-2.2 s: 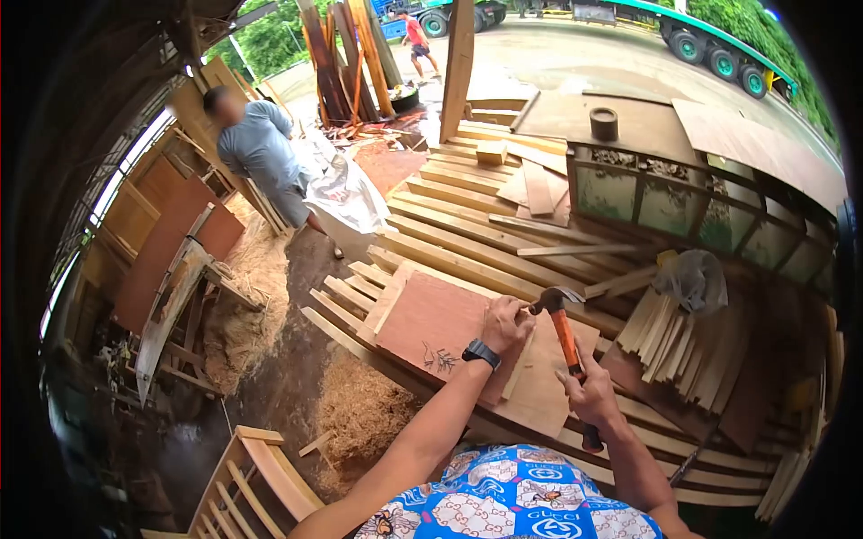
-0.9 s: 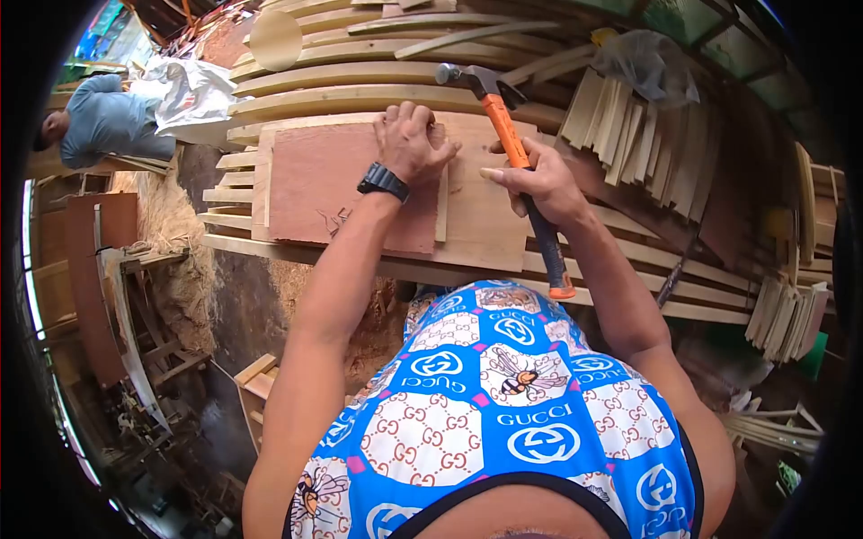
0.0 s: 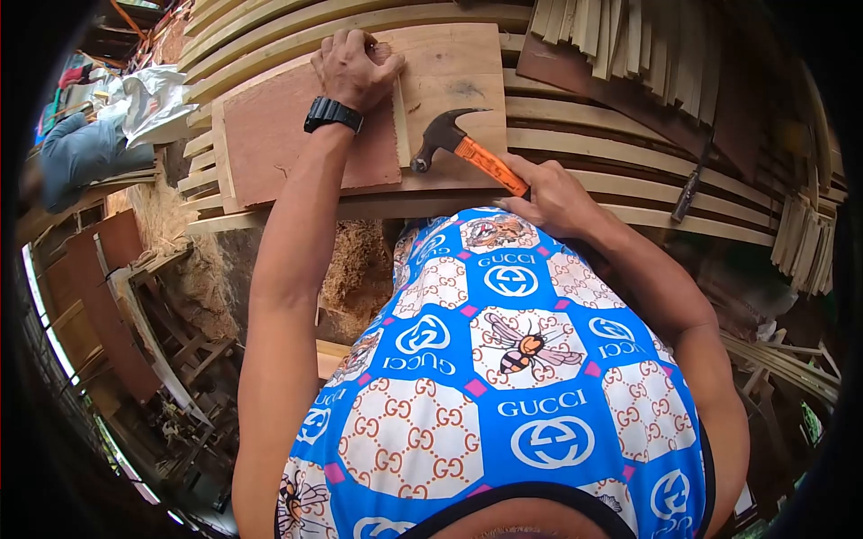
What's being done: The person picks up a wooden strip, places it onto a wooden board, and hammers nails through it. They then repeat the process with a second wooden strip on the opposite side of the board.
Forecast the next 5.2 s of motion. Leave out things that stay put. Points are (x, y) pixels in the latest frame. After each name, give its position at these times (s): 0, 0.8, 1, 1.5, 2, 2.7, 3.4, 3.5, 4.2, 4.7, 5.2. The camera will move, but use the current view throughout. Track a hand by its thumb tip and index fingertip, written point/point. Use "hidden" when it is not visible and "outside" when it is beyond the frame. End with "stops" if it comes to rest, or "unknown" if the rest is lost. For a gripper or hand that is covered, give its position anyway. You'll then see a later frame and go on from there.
claw hammer with orange and black handle: (502, 172) (497, 171) (496, 172) (520, 138) (479, 40) (436, 50) (414, 45) (409, 47) (443, 56) (432, 78) (437, 60)
left hand: (398, 56)/(370, 42) (396, 54)/(369, 42) (395, 55)/(369, 44) (368, 48)/(356, 49) (354, 47)/(352, 51) (347, 39)/(346, 47) (352, 44)/(355, 47) stops
right hand: (506, 205)/(499, 162) (501, 205)/(494, 164) (504, 207)/(496, 168) (515, 171)/(510, 123) (465, 71)/(455, 44) (409, 72)/(421, 62) (381, 62)/(389, 55) (374, 66)/(385, 58) (419, 76)/(428, 63) (414, 87)/(424, 87) (414, 77)/(425, 77)

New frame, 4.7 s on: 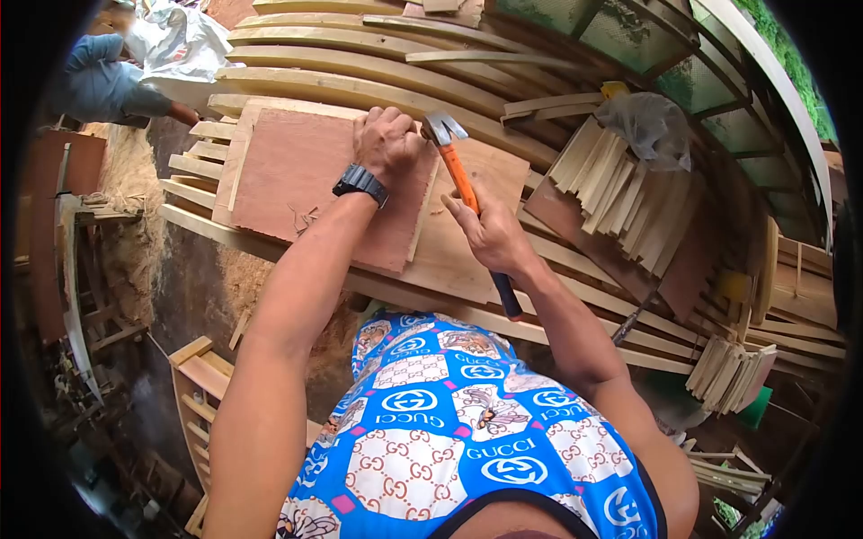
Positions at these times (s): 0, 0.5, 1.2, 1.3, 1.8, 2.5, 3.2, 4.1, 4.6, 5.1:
claw hammer with orange and black handle: (468, 199) (483, 191) (487, 207) (491, 210) (488, 196) (491, 195) (495, 178) (495, 169) (493, 198) (491, 211)
left hand: (409, 132)/(409, 136) (405, 130)/(411, 133) (408, 126)/(415, 116) (417, 137)/(415, 118) (454, 198)/(431, 148) (410, 368)/(398, 351) unknown
right hand: (453, 203)/(456, 202) (462, 200)/(465, 199) (466, 211)/(483, 202) (466, 216)/(474, 217) (466, 193)/(471, 193) (469, 185)/(476, 180) (474, 168)/(480, 177) (472, 168)/(481, 175) (466, 197)/(475, 203) (461, 217)/(472, 205)

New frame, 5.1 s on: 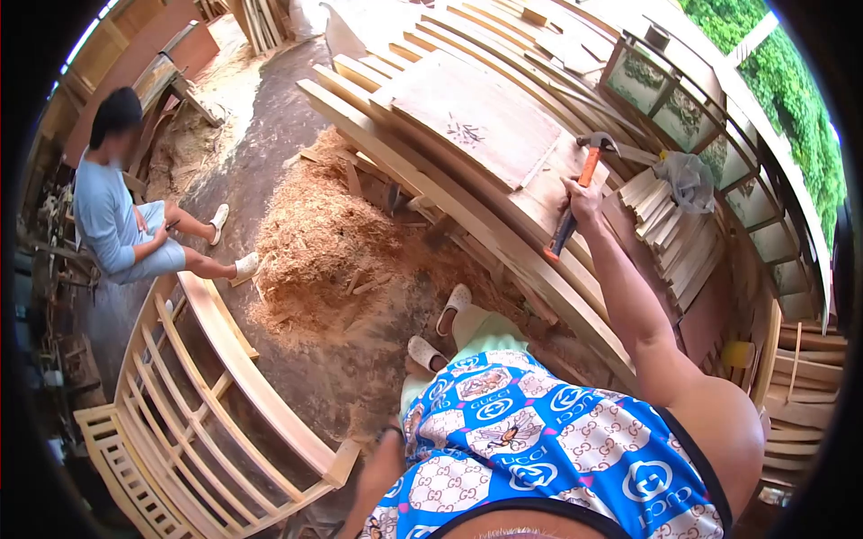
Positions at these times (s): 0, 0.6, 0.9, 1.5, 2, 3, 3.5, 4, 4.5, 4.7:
claw hammer with orange and black handle: (583, 183) (583, 185) (584, 185) (588, 170) (490, 32) (444, 24) (421, 43) (417, 54) (428, 56) (431, 56)
thin wooden strip: (418, 79) (418, 79) (418, 79) (420, 77) (422, 80) (413, 92) (414, 97) (414, 107) (423, 108) (424, 107)
right hand: (563, 178)/(569, 179) (566, 180)/(571, 180) (566, 180)/(571, 181) (574, 164)/(576, 172) (488, 38)/(475, 21) (435, 24)/(420, 35) (418, 44)/(398, 58) (419, 56)/(393, 71) (427, 60)/(398, 75) (430, 59)/(404, 75)

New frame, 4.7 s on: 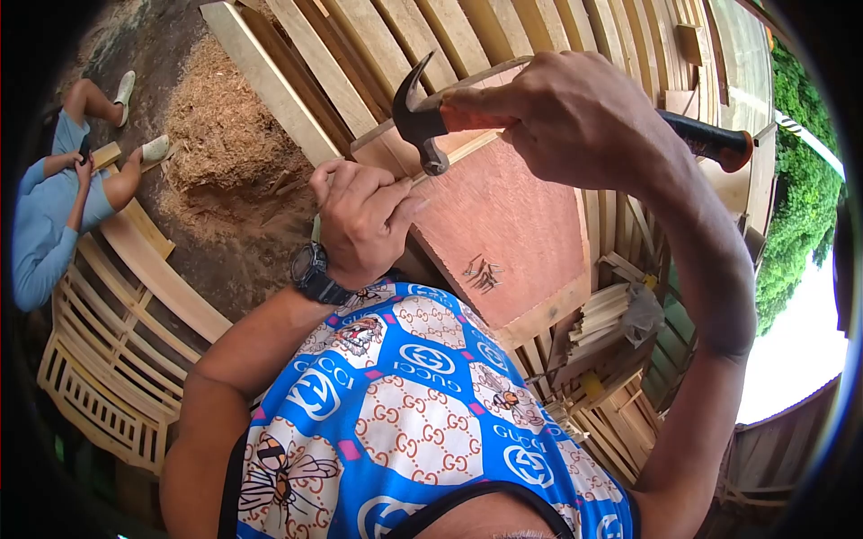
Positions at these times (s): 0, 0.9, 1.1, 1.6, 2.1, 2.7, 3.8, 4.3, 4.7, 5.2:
claw hammer with orange and black handle: (546, 113) (629, 108) (633, 111) (635, 120) (621, 116) (554, 139) (558, 145) (552, 143) (553, 142) (595, 129)
thin wooden strip: (464, 151) (477, 164) (476, 164) (475, 170) (470, 175) (472, 171) (476, 174) (473, 177) (475, 176) (489, 174)
left hand: (418, 198)/(408, 187) (416, 214)/(412, 203) (413, 216)/(411, 203) (411, 223)/(409, 209) (414, 224)/(410, 212) (418, 222)/(412, 212) (421, 226)/(413, 217) (424, 227)/(415, 217) (420, 227)/(414, 219) (418, 232)/(416, 219)
right hand: (541, 121)/(467, 103) (612, 93)/(556, 71) (623, 119)/(573, 86) (631, 130)/(570, 95) (620, 123)/(549, 88) (541, 124)/(476, 120) (552, 145)/(477, 123) (542, 143)/(475, 129) (548, 143)/(481, 128) (578, 151)/(566, 118)

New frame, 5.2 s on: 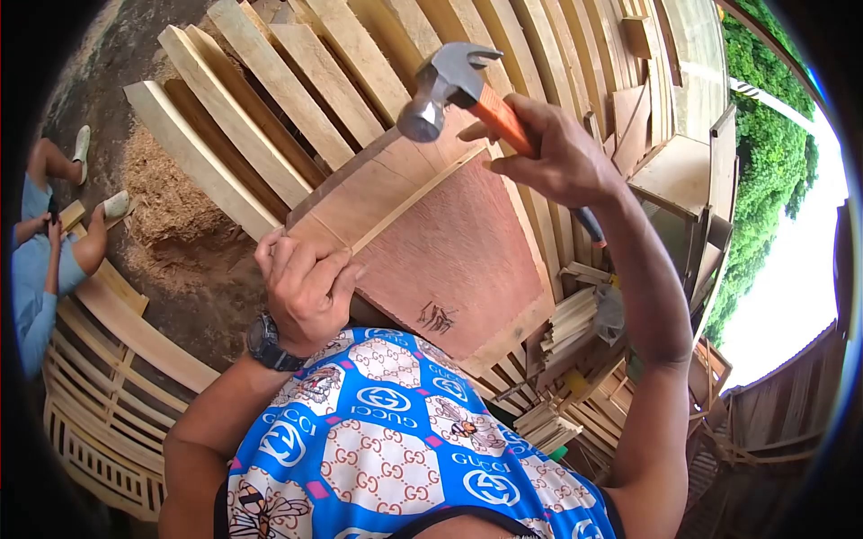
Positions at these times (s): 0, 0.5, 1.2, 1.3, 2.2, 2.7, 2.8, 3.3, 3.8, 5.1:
claw hammer with orange and black handle: (515, 135) (502, 140) (490, 130) (489, 130) (640, 258) (518, 263) (511, 261) (476, 227) (468, 219) (502, 250)
thin wooden strip: (413, 199) (404, 202) (390, 202) (389, 202) (410, 161) hidden hidden hidden hidden hidden
left hand: (351, 268)/(345, 256) (347, 269)/(340, 259) (334, 266)/(327, 262) (334, 264)/(327, 263) (403, 143)/(404, 120) (412, 108)/(404, 104) (406, 105)/(399, 100) (403, 101)/(398, 98) (410, 108)/(411, 107) (437, 156)/(425, 158)
right hand: (499, 161)/(483, 129) (482, 168)/(476, 144) (463, 163)/(463, 133) (468, 164)/(459, 133) (645, 264)/(644, 193) (493, 274)/(488, 263) (485, 272)/(479, 260) (461, 234)/(494, 186) (459, 231)/(481, 183) (471, 266)/(512, 228)

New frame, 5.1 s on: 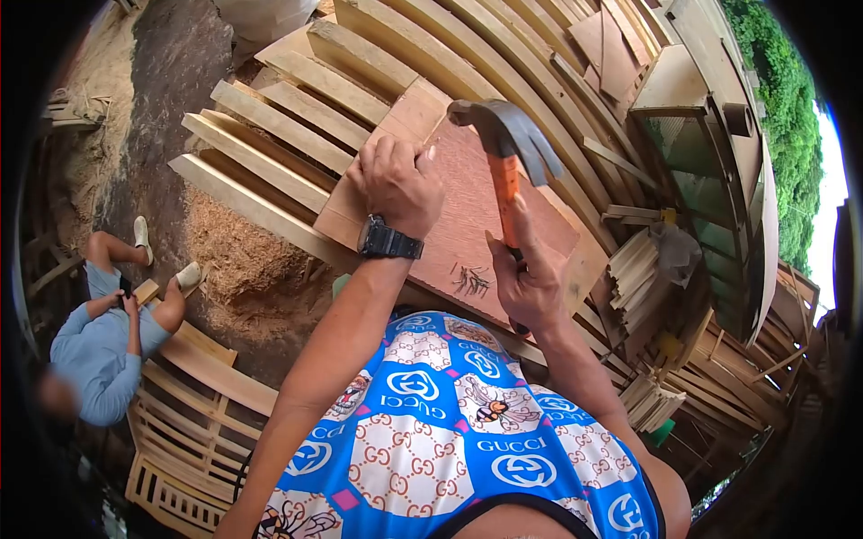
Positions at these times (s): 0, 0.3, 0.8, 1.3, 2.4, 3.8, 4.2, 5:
claw hammer with orange and black handle: (510, 216) (508, 204) (518, 202) (505, 198) (506, 190) (486, 226) (448, 227) (443, 233)
left hand: (428, 149)/(418, 154) (425, 148)/(417, 149) (419, 134)/(403, 142) (372, 211)/(360, 215) (339, 247)/(346, 232) (347, 188)/(310, 158) (351, 183)/(344, 169) (356, 178)/(308, 149)
right hand: (489, 241)/(507, 189) (494, 228)/(515, 183) (509, 228)/(520, 185) (495, 215)/(514, 174) (495, 209)/(511, 160) (470, 261)/(467, 193) (448, 261)/(442, 191) (452, 259)/(432, 212)

